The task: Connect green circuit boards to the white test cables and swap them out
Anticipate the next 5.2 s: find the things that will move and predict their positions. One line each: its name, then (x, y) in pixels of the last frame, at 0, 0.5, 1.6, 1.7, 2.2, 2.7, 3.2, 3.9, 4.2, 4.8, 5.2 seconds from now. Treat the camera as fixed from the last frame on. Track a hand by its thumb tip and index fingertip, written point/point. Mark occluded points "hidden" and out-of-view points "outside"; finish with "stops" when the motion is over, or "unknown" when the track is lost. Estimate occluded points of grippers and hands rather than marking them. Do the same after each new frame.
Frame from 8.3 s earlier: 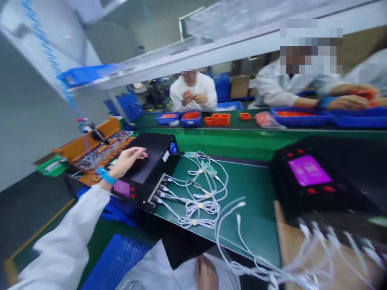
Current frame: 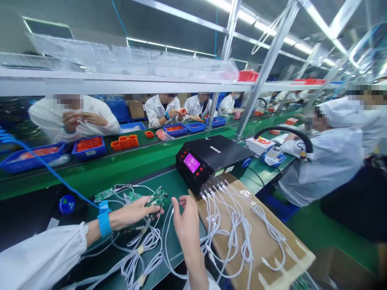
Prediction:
bunch of green circuit boards: (156, 200) (149, 189) (143, 184) (143, 182) (143, 184) (143, 183) (143, 184) (145, 185) stops
white test cable: (166, 238) (166, 244) (158, 248) (159, 245) (159, 237) (159, 244) (159, 245) (159, 246) (160, 250) (166, 244) (162, 248)
left hand: (165, 205)/(163, 210) (160, 193)/(157, 193) (158, 190)/(150, 190) (159, 190)/(151, 190) (157, 187)/(153, 189) (157, 187)/(152, 190) (157, 186)/(151, 191) (160, 191)/(152, 196) stops
right hand: (173, 200)/(176, 201) (171, 210)/(173, 207) (159, 204)/(158, 204) (160, 204)/(158, 203) (162, 204)/(159, 202) (161, 204)/(160, 201) (162, 204)/(161, 201) (162, 206)/(162, 203) (162, 207)/(162, 205) (165, 206)/(166, 205) (166, 200)/(169, 200)

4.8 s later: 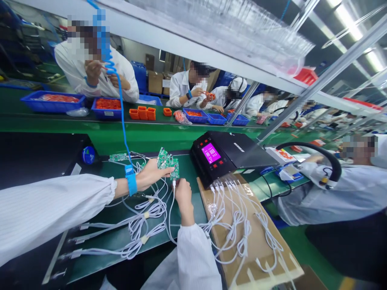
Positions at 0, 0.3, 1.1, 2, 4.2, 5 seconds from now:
bunch of green circuit boards: (166, 161) (166, 162) (169, 163) (177, 173) (176, 176) (171, 168)
single green circuit board: (175, 168) (176, 171) (179, 172) (185, 180) (180, 181) (184, 176)
white test cable: (170, 217) (170, 221) (175, 221) (185, 221) (185, 221) (181, 216)
left hand: (181, 170)/(171, 171) (183, 171)/(170, 172) (182, 172)/(169, 171) (187, 185)/(184, 183) (181, 185)/(175, 186) (182, 176)/(176, 178)
right hand: (174, 185)/(174, 184) (179, 180)/(180, 181) (177, 196)/(178, 192) (193, 183)/(193, 179) (188, 181)/(185, 181) (190, 170)/(190, 167)

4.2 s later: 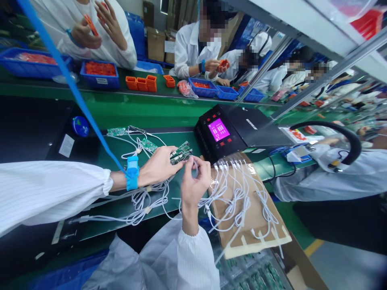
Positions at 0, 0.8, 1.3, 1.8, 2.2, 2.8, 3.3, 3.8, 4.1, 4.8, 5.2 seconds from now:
bunch of green circuit boards: (180, 153) (174, 144) (174, 144) (187, 145) (203, 151) (199, 154) (197, 158) (198, 155) (202, 155) (214, 165) (215, 167)
white test cable: (180, 205) (184, 191) stops
white test cable: hidden (193, 202) (194, 202) (217, 181) (228, 201) (228, 206) (222, 203) (229, 202) (236, 207) (284, 250) (283, 250)
left hand: (185, 162)/(178, 163) (187, 153)/(179, 154) (185, 149)/(181, 157) (201, 155)/(193, 156) (222, 160)/(213, 159) (221, 162)/(208, 160) (218, 167)/(210, 162) (221, 159)/(210, 161) (224, 159)/(211, 163) (238, 168)/(224, 178) (240, 176)/(225, 179)
right hand: (193, 159)/(190, 158) (195, 148)/(194, 144) (188, 198)/(185, 194) (204, 179)/(200, 173) (206, 185)/(197, 180) (204, 185)/(196, 180) (202, 186)/(194, 182) (196, 192)/(202, 179) (211, 194)/(207, 186) (231, 177)/(223, 171) (233, 179)/(226, 174)

